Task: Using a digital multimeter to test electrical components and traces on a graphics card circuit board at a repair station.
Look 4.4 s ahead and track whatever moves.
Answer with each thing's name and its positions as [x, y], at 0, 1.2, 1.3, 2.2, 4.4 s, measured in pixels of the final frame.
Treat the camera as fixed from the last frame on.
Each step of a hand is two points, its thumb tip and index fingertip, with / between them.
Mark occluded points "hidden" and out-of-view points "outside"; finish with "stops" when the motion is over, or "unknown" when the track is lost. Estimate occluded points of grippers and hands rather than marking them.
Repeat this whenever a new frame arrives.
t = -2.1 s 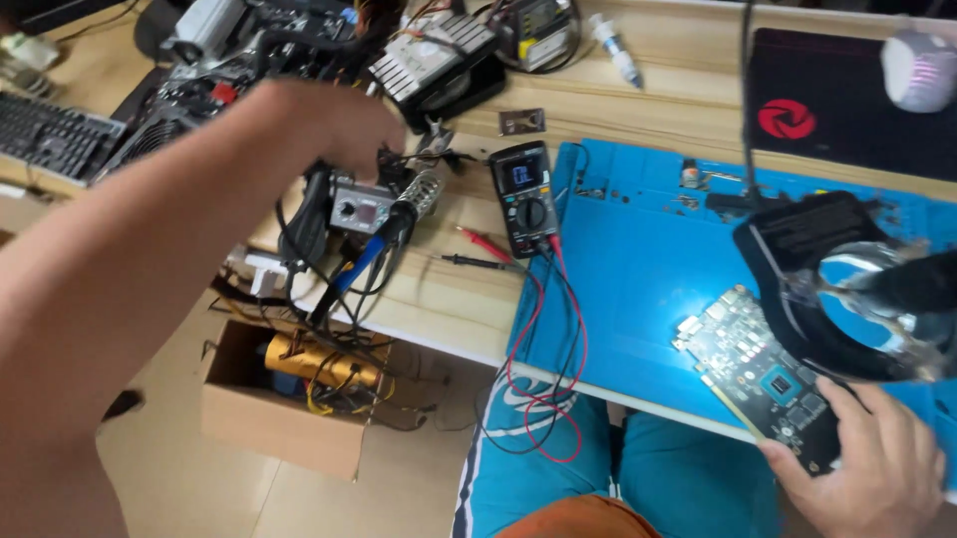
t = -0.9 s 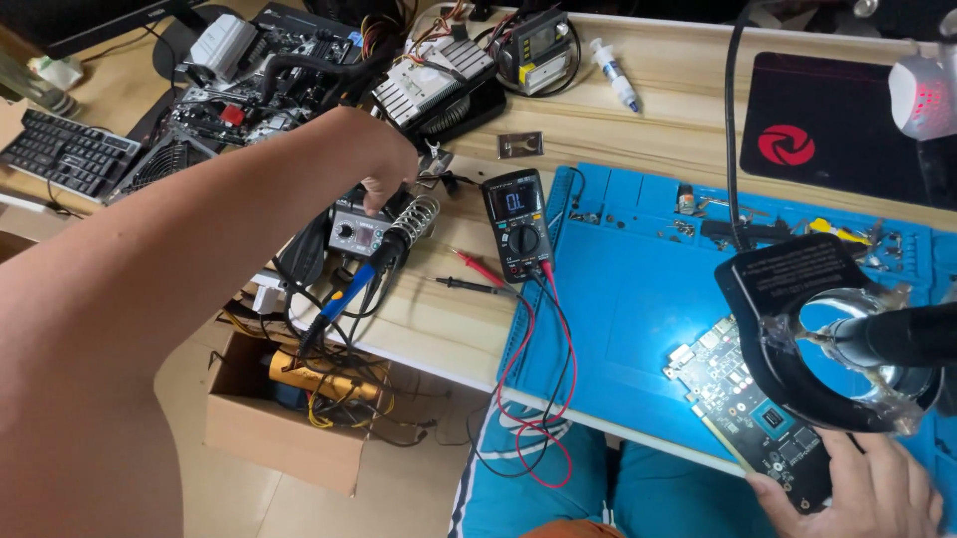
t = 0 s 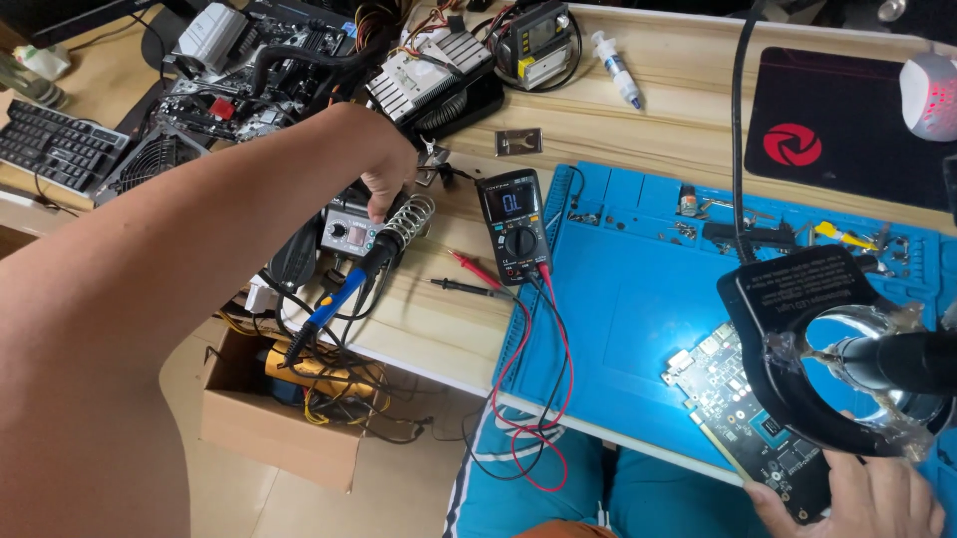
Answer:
left hand: [371, 221]/[410, 184] [261, 304]/[288, 324] [251, 318]/[309, 300] [271, 333]/[331, 288] [269, 208]/[273, 177]
right hand: [745, 477]/[826, 435] [744, 468]/[821, 424] [742, 466]/[820, 421] [750, 464]/[822, 419] [786, 465]/[849, 420]

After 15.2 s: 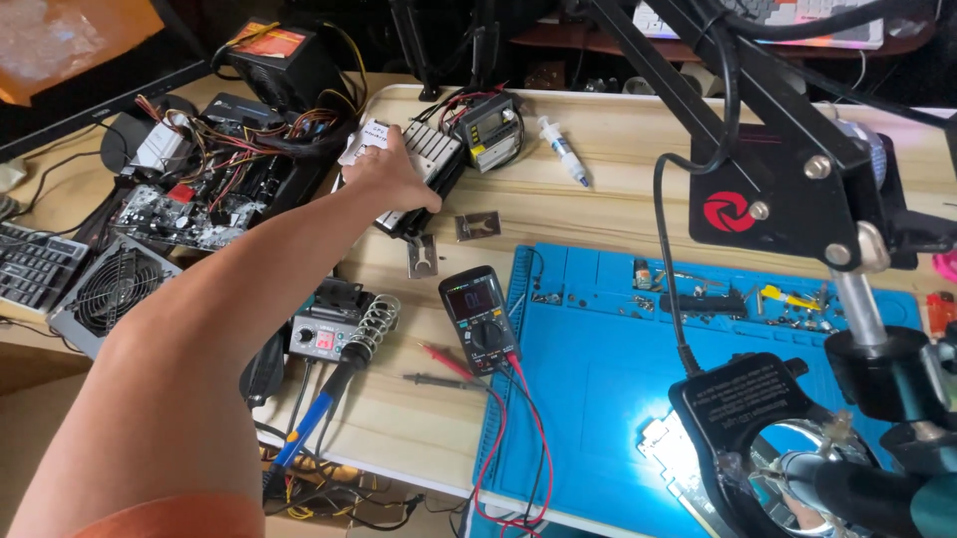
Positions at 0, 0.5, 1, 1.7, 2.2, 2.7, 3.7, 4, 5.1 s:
silver and black graphics card cooler: [422, 172] [444, 174] [429, 207] stops
left hand: [431, 208]/[394, 132] [483, 207]/[410, 133] [390, 113]/[343, 153] [277, 523]/[277, 504] outside [296, 486]/[327, 423] [365, 406]/[348, 349] [351, 436]/[364, 376] [317, 395]/[337, 339]

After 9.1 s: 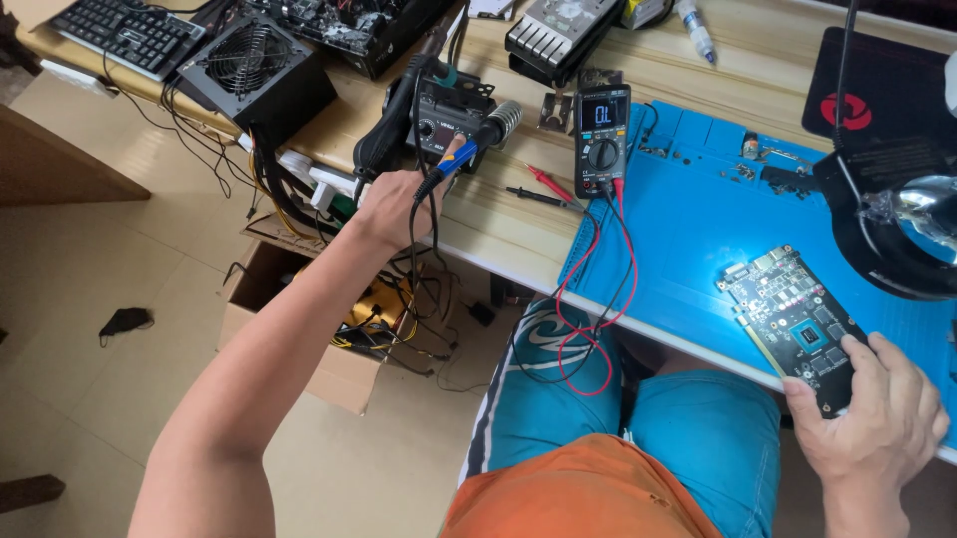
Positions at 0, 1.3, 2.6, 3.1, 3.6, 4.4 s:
left hand: [426, 188]/[460, 135] [461, 189]/[464, 133] [457, 192]/[448, 184] [461, 192]/[447, 187] [451, 190]/[464, 137] [450, 189]/[464, 137]
right hand: [789, 378]/[854, 341] [856, 406]/[905, 350] unknown

